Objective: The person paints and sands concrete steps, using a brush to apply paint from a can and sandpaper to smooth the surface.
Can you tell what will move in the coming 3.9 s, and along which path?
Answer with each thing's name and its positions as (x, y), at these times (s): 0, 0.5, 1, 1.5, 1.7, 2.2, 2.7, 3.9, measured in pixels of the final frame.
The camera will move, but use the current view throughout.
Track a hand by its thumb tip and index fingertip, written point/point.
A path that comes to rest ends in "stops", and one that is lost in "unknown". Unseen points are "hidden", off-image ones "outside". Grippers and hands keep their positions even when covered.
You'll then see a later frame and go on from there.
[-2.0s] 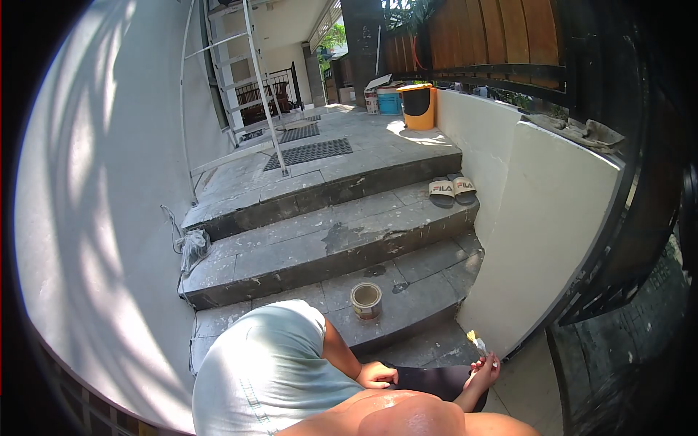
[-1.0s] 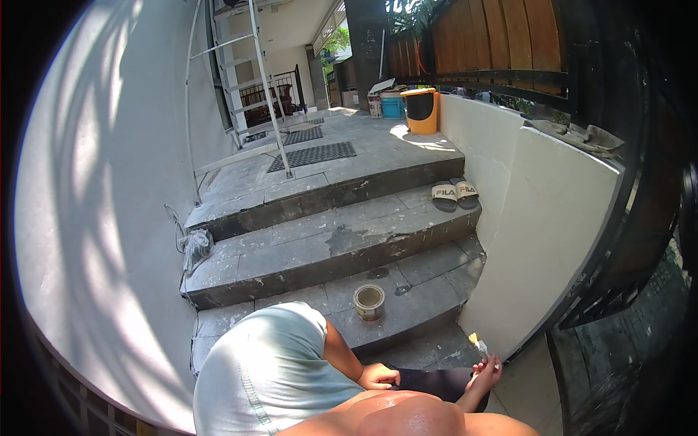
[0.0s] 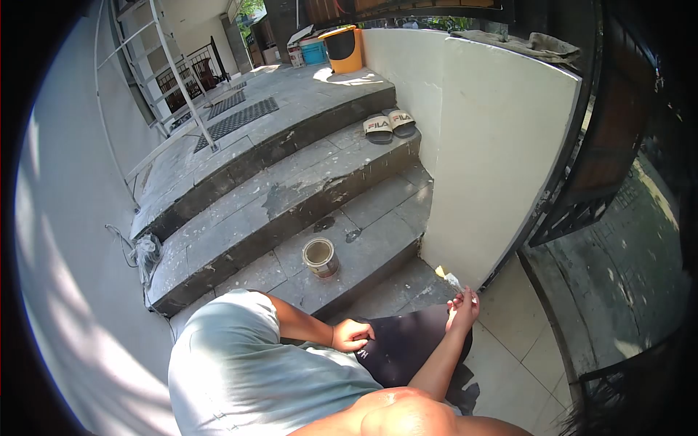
small paintbrush with white and red handle: (454, 282) (452, 282) (451, 282) (452, 282) (448, 284) (443, 285) (422, 279) (369, 232)
left hand: (365, 344)/(371, 338) (365, 341)/(371, 338) (365, 341)/(371, 338) (317, 352)/(296, 336) (261, 353)/(209, 338) (256, 327)/(210, 302) (334, 328)/(331, 326) (381, 361)/(395, 348)
right hand: (469, 288)/(467, 287) (469, 290)/(466, 287) (467, 289)/(464, 287) (466, 288)/(463, 286) (461, 289)/(460, 286) (455, 287)/(453, 285) (437, 280)/(432, 277) (369, 226)/(370, 228)

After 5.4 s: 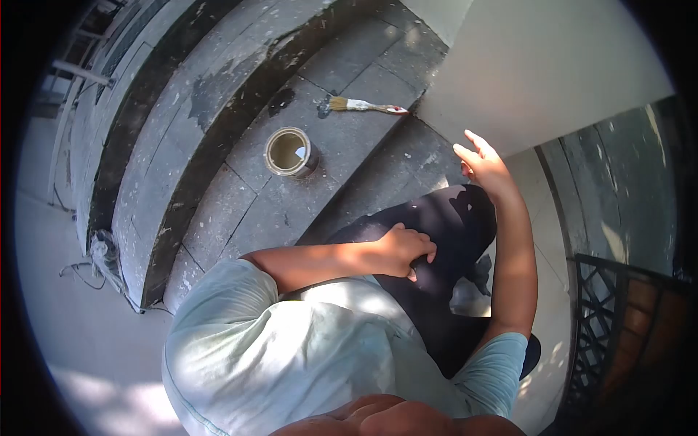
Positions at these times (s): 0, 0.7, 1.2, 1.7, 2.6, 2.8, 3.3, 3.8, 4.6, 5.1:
small paintbrush with white and red handle: (366, 106) (366, 106) (366, 106) (365, 106) (379, 93) stops
dark grey rag: (480, 272) (478, 266) (483, 273) (476, 273) (489, 265) (508, 222) (459, 134) (347, 85) (343, 95) (336, 97)
left hand: (413, 279)/(427, 260) (433, 279)/(432, 274) (429, 276)/(429, 266) (399, 135)/(393, 104) (434, 160)/(439, 145) (419, 213)/(423, 195) (413, 216)/(418, 202) (401, 224)/(412, 209) (396, 232)/(412, 206) (407, 228)/(416, 203)
right hand: (455, 147)/(467, 135) (467, 255)/(469, 258) (453, 256)/(463, 250) (476, 260)/(478, 258) (487, 242)/(487, 244) (506, 229)/(508, 233) (487, 142)/(478, 131) (328, 101)/(330, 91) (328, 110)/(325, 98) (329, 103)/(330, 97)

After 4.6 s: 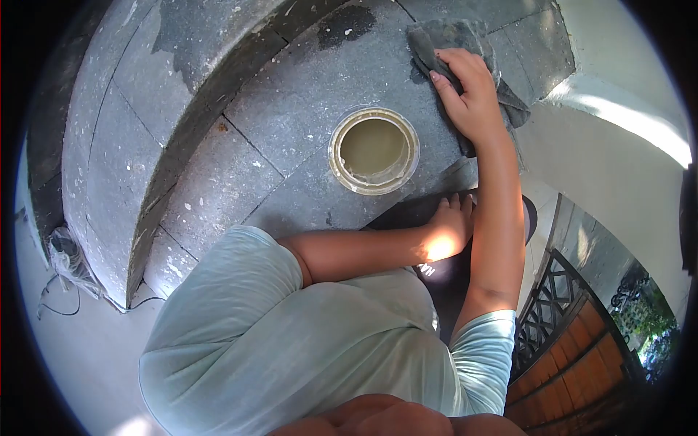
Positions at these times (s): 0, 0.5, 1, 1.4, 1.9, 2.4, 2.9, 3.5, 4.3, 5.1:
left hand: (448, 239)/(470, 212) (459, 236)/(473, 208) stops
right hand: (435, 77)/(437, 57) (438, 67)/(442, 57) (428, 70)/(446, 65) (429, 66)/(446, 58) (430, 66)/(452, 51) (438, 67)/(445, 56) (437, 72)/(438, 62) (434, 73)/(436, 63) (447, 67)/(456, 60) (429, 68)/(433, 57)

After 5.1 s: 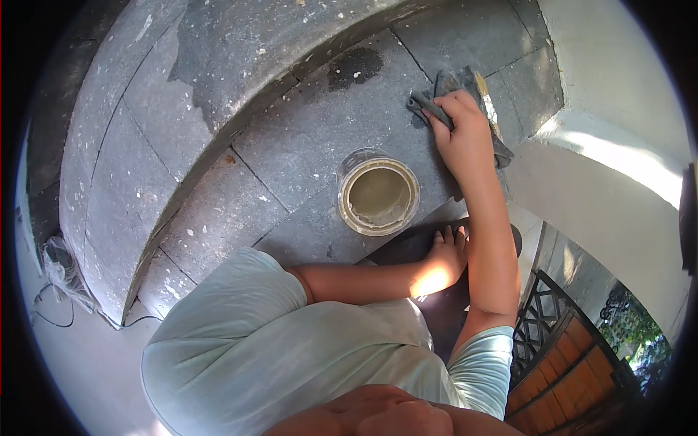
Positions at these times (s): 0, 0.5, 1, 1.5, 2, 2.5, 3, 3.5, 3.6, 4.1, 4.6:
dark grey rag: (460, 105) (450, 90) (448, 87) (448, 86) (447, 91) (450, 88) (456, 92) (459, 91) (459, 94) (462, 95) (451, 93)
left hand: (451, 266)/(465, 238) (456, 267)/(468, 237) (457, 266)/(468, 237) (454, 271)/(467, 242) (461, 262)/(468, 240) (459, 266)/(469, 241) (458, 262)/(466, 240) (457, 256)/(464, 236) (462, 264)/(470, 246) (466, 233)/(481, 229) (470, 261)/(476, 245)
right hand: (430, 114)/(434, 103) (376, 79)/(368, 72) (361, 82)/(368, 71) (362, 76)/(364, 71) (365, 78)/(360, 70) (365, 70)/(364, 69) (366, 75)/(368, 71) (366, 72)/(365, 72) (367, 74)/(367, 75) (369, 75)/(368, 76) (345, 71)/(348, 68)

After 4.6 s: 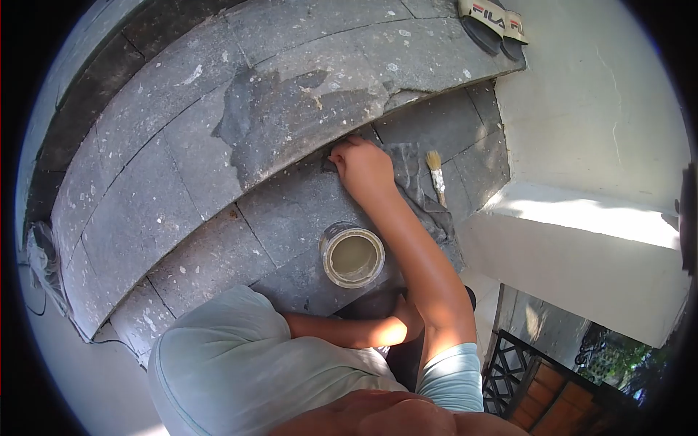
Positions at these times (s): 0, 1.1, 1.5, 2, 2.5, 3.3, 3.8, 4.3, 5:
left hand: (428, 318)/(433, 305) (419, 323)/(426, 299) (417, 322)/(427, 299) (414, 315)/(422, 293) (417, 313)/(425, 290) (418, 322)/(426, 298) stops
right hand: (336, 158)/(337, 156) (344, 184)/(339, 169) (343, 189)/(337, 165) (340, 181)/(335, 164) (341, 180)/(336, 161) (333, 191)/(334, 162) stops

